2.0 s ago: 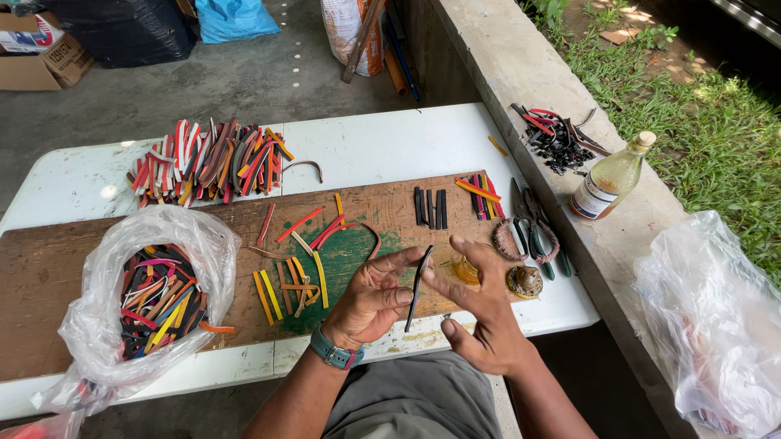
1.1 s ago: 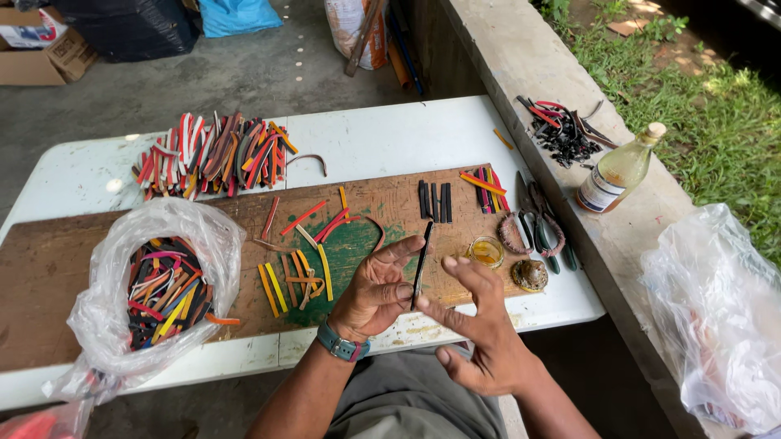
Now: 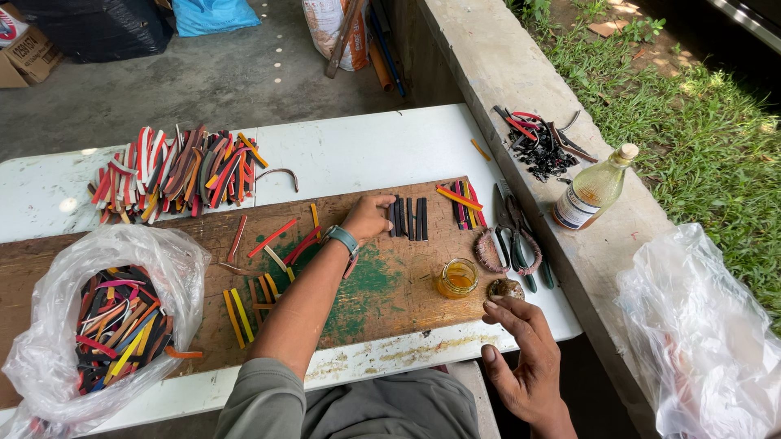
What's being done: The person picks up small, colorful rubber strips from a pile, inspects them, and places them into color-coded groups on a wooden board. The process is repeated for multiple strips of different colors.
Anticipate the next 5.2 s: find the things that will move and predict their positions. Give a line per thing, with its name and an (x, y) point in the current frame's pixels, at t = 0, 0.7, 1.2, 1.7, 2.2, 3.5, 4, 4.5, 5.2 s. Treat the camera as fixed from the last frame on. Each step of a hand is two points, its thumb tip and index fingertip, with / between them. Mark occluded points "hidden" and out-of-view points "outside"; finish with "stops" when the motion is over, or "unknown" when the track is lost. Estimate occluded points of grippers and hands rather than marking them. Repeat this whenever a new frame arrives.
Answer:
dark red rubber strip: (299, 246) (299, 246) (318, 241) (297, 232) (349, 286) (374, 337) (373, 328) (369, 321) (367, 304)
left hand: (388, 228)/(394, 200) (302, 211)/(298, 203) (311, 242)/(310, 249) (308, 239)/(305, 227) (363, 291)/(367, 273) (380, 334)/(392, 293) (375, 333)/(385, 290) (373, 327)/(384, 292) (374, 323)/(383, 282)
right hand: (482, 345)/(488, 306) (467, 297)/(466, 278) (462, 296)/(465, 282) (460, 306)/(467, 277) (469, 321)/(469, 285) (408, 372)/(393, 320) (407, 380)/(395, 321) (396, 387)/(377, 341) (429, 338)/(445, 282)

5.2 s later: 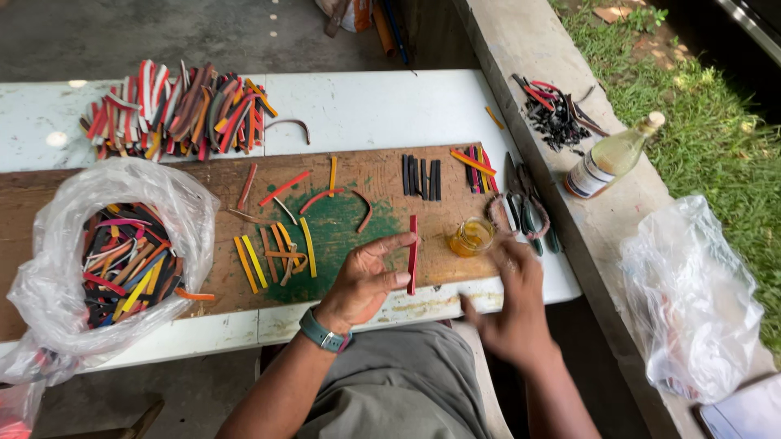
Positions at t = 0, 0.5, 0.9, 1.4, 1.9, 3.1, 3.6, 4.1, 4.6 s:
dark red rubber strip: (412, 255) (464, 238) stops
bright red rubber strip: (284, 188) (284, 188) (284, 188) (298, 189) (341, 174) (456, 279) (448, 275) (441, 273) (438, 250)
small glass jar of amber glue: (471, 238) (505, 245) (504, 243) (494, 239) stops
left hand: (405, 279)/(414, 240) (458, 257)/(462, 229) (452, 247)/(451, 226) (287, 195)/(285, 195) (341, 186)/(344, 175) (432, 292)/(448, 246) (428, 287)/(442, 242) (424, 281)/(436, 237) (422, 276)/(432, 228)
right hand: (459, 296)/(484, 240) (494, 260)/(525, 203) (493, 260)/(515, 205) (492, 272)/(495, 240) (512, 278)/(512, 247) (482, 299)/(474, 235) (464, 318)/(458, 263) (456, 337)/(447, 282) (438, 336)/(433, 279)

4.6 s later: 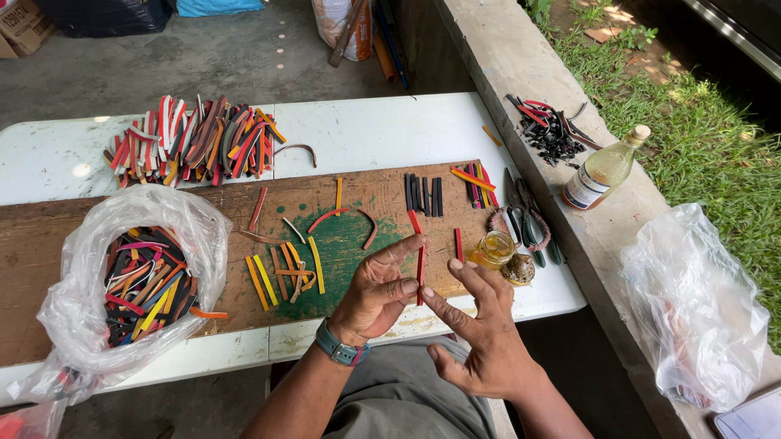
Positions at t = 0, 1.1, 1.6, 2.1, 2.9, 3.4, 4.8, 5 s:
bright red rubber strip: (421, 257) (429, 291) (434, 250) (423, 259) (443, 278) (446, 262) (446, 250) (446, 250)
left hand: (414, 286)/(423, 240) (416, 324)/(431, 253) (430, 274)/(432, 232) (416, 277)/(426, 249) (431, 293)/(444, 254) (444, 276)/(446, 245) (324, 214)/(321, 211) (319, 208)/(321, 207)
right hand: (431, 344)/(423, 288) (449, 303)/(456, 249) outside (491, 266)/(491, 245) (464, 299)/(458, 248) (516, 270)/(537, 220) (491, 274)/(493, 245) (486, 277)/(488, 251)

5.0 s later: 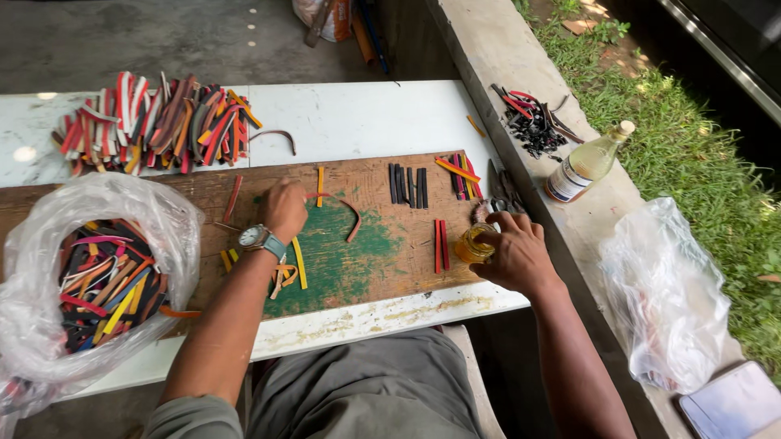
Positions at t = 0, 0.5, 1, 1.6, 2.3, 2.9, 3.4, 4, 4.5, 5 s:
curved red rubber strip: (310, 196) (356, 221) (413, 262) (426, 296) (418, 295) (439, 316) (424, 312) (438, 312) stops
left hand: (303, 198)/(305, 197) (354, 227)/(357, 215) (401, 267)/(404, 244) (412, 297)/(413, 271) (409, 298)/(411, 275) (420, 317)/(435, 295) (411, 318)/(420, 292) (410, 310)/(421, 266) stops
right hand: (476, 271)/(478, 244) (486, 276)/(487, 247) (442, 276)/(465, 218) (440, 263)/(455, 210) (533, 296)/(547, 236) (445, 285)/(463, 238) (528, 273)/(546, 232) (455, 330)/(443, 272) (442, 323)/(435, 276) (440, 310)/(443, 265)

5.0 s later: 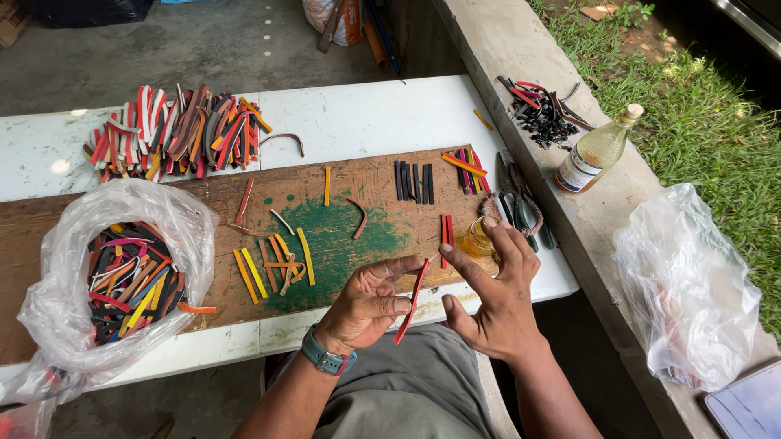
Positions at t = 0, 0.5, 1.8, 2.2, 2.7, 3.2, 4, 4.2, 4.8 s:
curved red rubber strip: (414, 300) (413, 283) (411, 279) (408, 278) (410, 257) (407, 256) (439, 247) (429, 249) (428, 251)
left hand: (406, 303)/(419, 260) (403, 294)/(413, 254) (402, 292)/(413, 250) (398, 287)/(408, 247) (402, 284)/(406, 237) (399, 285)/(407, 234) (436, 261)/(442, 233) (432, 263)/(428, 225) (428, 256)/(415, 220)
right hand: (438, 303)/(440, 258) (499, 251)/(495, 235) (437, 323)/(425, 278) (430, 330)/(418, 289) (417, 332)/(412, 275) (422, 357)/(411, 316) (559, 290)/(567, 255) (551, 285)/(564, 252) (491, 273)/(507, 240)

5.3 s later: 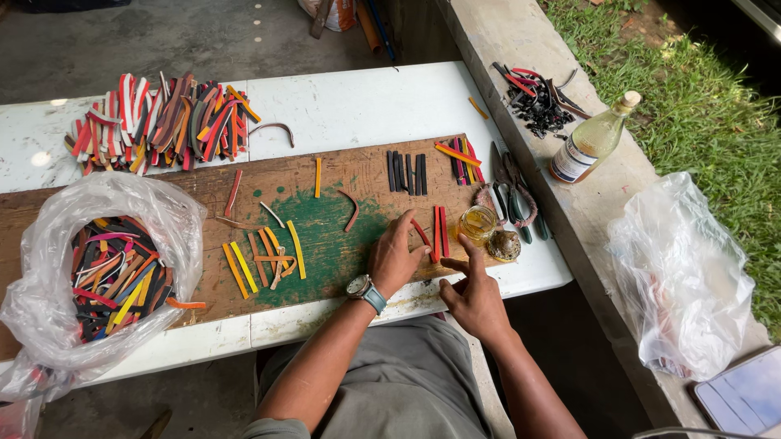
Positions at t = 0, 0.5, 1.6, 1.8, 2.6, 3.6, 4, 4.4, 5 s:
reddish-brown rubber strip: (355, 209) (355, 209) (355, 209) (355, 209) (358, 229) (375, 247) (374, 275) (380, 288) (378, 288)
left hand: (428, 249)/(414, 206) (427, 248)/(423, 205) (402, 263)/(411, 236) (375, 225)/(368, 222) (364, 241)/(364, 230) (377, 256)/(378, 232) (374, 285)/(381, 242) (379, 294)/(390, 251) (378, 292)/(387, 249)
right hand: (444, 284)/(465, 234) (436, 285)/(451, 236) (467, 279)/(484, 236) (492, 257)/(501, 217) (473, 262)/(475, 234) (487, 272)/(488, 242) (417, 305)/(408, 256) (414, 299)/(406, 245) (405, 322)/(393, 283)

